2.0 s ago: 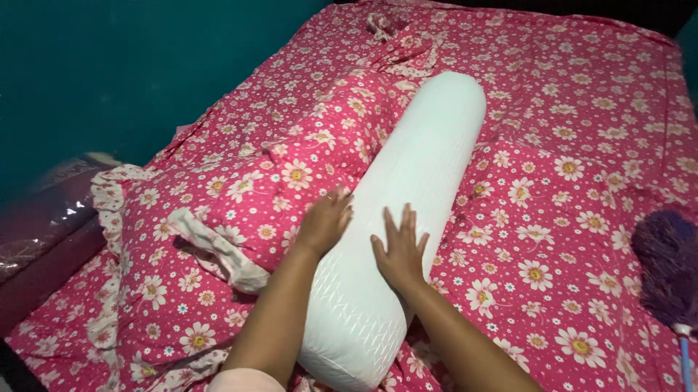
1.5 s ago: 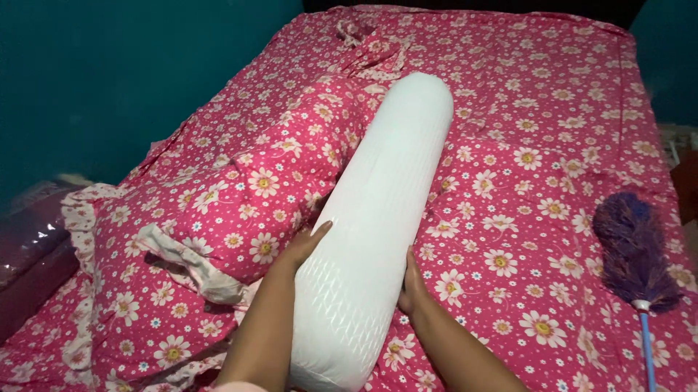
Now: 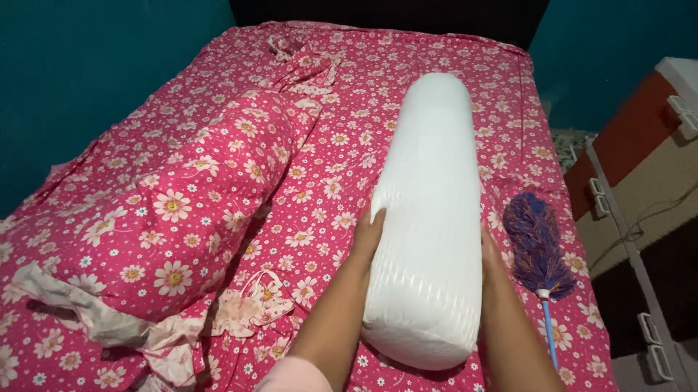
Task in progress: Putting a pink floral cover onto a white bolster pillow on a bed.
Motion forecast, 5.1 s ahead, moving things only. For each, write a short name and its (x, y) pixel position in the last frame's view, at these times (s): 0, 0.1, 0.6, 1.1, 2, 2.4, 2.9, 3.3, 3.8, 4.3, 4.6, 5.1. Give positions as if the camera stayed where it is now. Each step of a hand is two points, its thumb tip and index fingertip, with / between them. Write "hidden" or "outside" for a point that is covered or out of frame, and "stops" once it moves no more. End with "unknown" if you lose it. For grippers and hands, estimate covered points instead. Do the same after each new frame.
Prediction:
white bolster pillow: (430, 201) (423, 206) (425, 209) (368, 191) (397, 197) stops
pink floral bolster cover: (245, 376) (245, 376) (245, 376) (245, 376) outside outside (335, 356) (389, 309) (413, 254) (338, 255) (342, 269) (343, 340)
left hand: (384, 209)/(379, 201) (377, 220)/(374, 211) (365, 253)/(366, 245) (335, 267)/(339, 247) outside (222, 377)/(232, 370) (294, 302)/(299, 281) (347, 328)/(356, 280) (307, 206)/(311, 198) (257, 241)/(265, 238) (266, 276)/(279, 256) (381, 319)/(400, 311)
right hand: (483, 221)/(461, 220) (476, 236)/(458, 232) (480, 268)/(461, 262) (410, 263)/(415, 230) (251, 351)/(238, 337) outside/(241, 354) (316, 313)/(312, 313) (450, 211)/(438, 195) (551, 201)/(554, 188) (474, 321)/(449, 306) (458, 340)/(432, 318) outside/(372, 390)

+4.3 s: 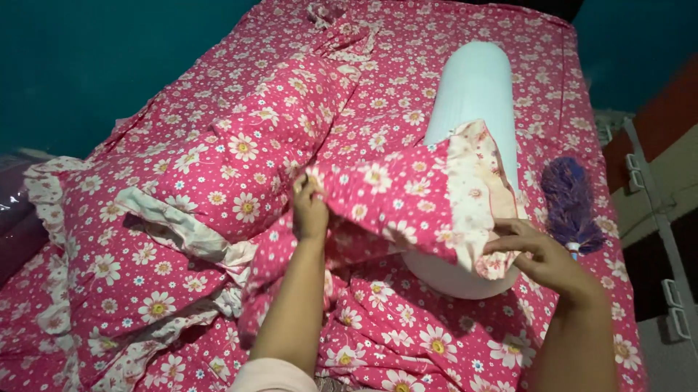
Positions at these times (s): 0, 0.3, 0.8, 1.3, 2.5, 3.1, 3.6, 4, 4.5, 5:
pink floral bolster cover: (376, 212) (378, 225) (380, 283) (384, 284) (318, 296) (404, 286) (453, 271) (452, 263) (436, 274) (431, 284)
left hand: (316, 183)/(323, 182) (321, 216)/(332, 200) (430, 247)/(449, 240) (412, 233)/(421, 218) (284, 218)/(269, 225) (399, 216)/(399, 210) (470, 160)/(459, 154) (453, 184)/(443, 173) (439, 205)/(433, 196) (408, 210)/(412, 219)
right hand: (511, 259)/(489, 246) (498, 269)/(474, 252) (454, 309)/(423, 297) (462, 308)/(433, 298) (368, 301)/(372, 309) (497, 291)/(482, 289) (542, 257)/(533, 256) (538, 226)/(539, 234) (477, 208)/(472, 176) (452, 231)/(456, 195)

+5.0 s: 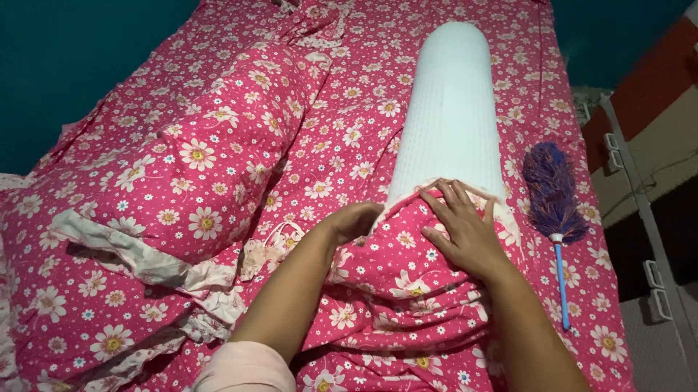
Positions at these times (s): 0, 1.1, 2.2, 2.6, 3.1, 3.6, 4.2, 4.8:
white bolster pillow: (449, 142) (449, 142) (446, 147) (442, 155) (445, 152) (452, 148) (441, 142) (426, 134)
pink floral bolster cover: (409, 278) (411, 265) (427, 269) (402, 281) (399, 286) (428, 283) (403, 284) (366, 275)
left hand: (380, 207)/(385, 215) (387, 171)/(381, 156) (433, 232)/(414, 176) (404, 208)/(394, 183) (444, 235)/(456, 213) (496, 213)/(498, 204) (457, 262)/(492, 187) (387, 218)/(394, 177)
right hand: (422, 230)/(425, 192) (429, 215)/(440, 182) (494, 203)/(476, 204) (481, 202)/(476, 183) (475, 210)/(476, 194) (488, 242)/(500, 224) (472, 203)/(472, 193) (431, 253)/(458, 216)

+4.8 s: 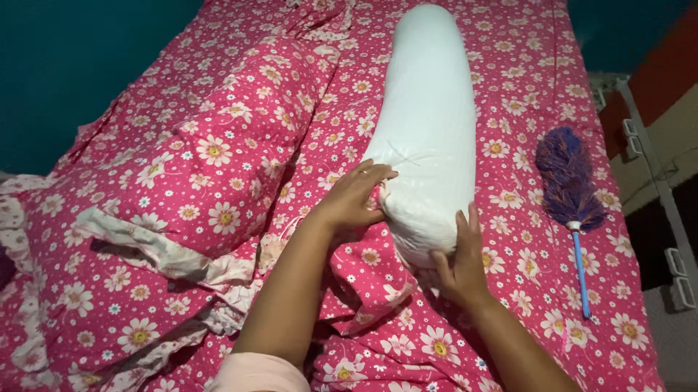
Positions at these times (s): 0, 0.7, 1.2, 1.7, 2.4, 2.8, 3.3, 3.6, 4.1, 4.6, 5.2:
white bolster pillow: (425, 131) (415, 122) (421, 123) (418, 121) (422, 126) (428, 127) (443, 124) (445, 124) (451, 137) (453, 134) (452, 153)
pink floral bolster cover: (369, 272) (353, 260) (366, 259) (369, 261) (386, 256) (401, 245) (415, 247) (416, 246) (427, 258) (428, 250) (431, 293)
left hand: (388, 215)/(394, 174) (375, 181)/(366, 176) (397, 167)/(401, 160) (386, 193)/(389, 176) (349, 169)/(352, 167) (363, 165)/(370, 160) (378, 164)/(377, 161) (386, 160)/(384, 156) (403, 182)/(392, 167) (421, 174)/(394, 148) (470, 229)/(453, 172)
right hand: (433, 249)/(459, 212) (406, 224)/(412, 180) (394, 220)/(396, 194) (430, 203)/(431, 195) (441, 197)/(439, 194) (462, 192)/(463, 187) (487, 202)/(487, 197) (486, 198)/(482, 197) (490, 225)/(497, 211) (504, 222)/(481, 226) (473, 245)/(464, 241)

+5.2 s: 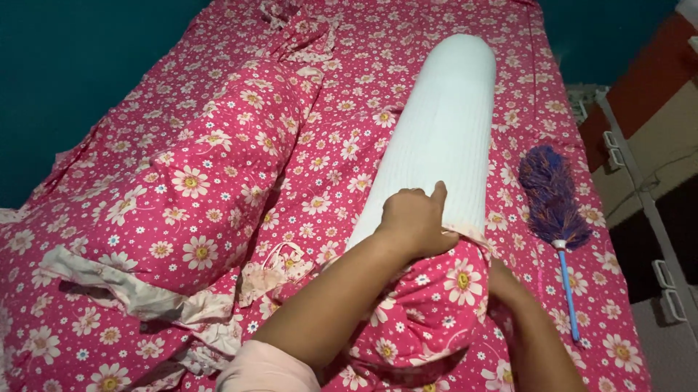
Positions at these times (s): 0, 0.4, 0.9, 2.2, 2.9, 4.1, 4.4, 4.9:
white bolster pillow: (434, 166) (437, 163) (437, 163) (455, 162) (473, 166) (461, 159) (452, 158) (444, 152)
pink floral bolster cover: (420, 305) (416, 308) (401, 296) (432, 277) (460, 292) (444, 275) (433, 271) (428, 262)
left hand: (454, 240)/(436, 184) (451, 229)/(450, 187) (365, 261)/(361, 246) (425, 191)/(419, 186) (404, 251)/(412, 236) (407, 197)/(407, 181) (412, 193)/(404, 171) (396, 174)/(385, 157)
right hand: (459, 254)/(451, 251) (464, 245)/(455, 215) (448, 224)/(445, 212) (462, 197)/(457, 168) (502, 231)/(492, 208) (531, 233)/(532, 205) (505, 240)/(516, 212) (483, 195)/(490, 187)

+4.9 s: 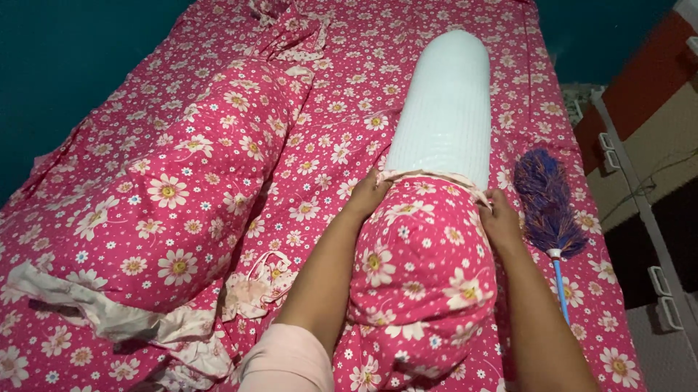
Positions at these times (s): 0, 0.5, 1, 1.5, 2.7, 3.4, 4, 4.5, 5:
white bolster pillow: (438, 161) (437, 163) (423, 197) (411, 198) (407, 192) (386, 195) (418, 197) (405, 184) (410, 181)
pink floral bolster cover: (423, 272) (424, 267) (397, 304) (382, 305) (378, 301) (342, 299) (376, 299) (372, 286) (383, 288)
left hand: (390, 182)/(379, 165) (396, 192)/(377, 173) (371, 221)/(371, 214) (366, 217)/(362, 209) (354, 206)/(355, 195) (317, 199)/(318, 194) (343, 200)/(349, 194) (350, 191)/(352, 180) (345, 214)/(336, 219)
right hand: (478, 204)/(485, 196) (475, 201)/(484, 198) (467, 237)/(473, 229) (444, 246)/(445, 223) (429, 224)/(434, 217) (413, 278)/(412, 247) (442, 265)/(439, 238) (432, 197)/(435, 191) (450, 201)/(454, 182)

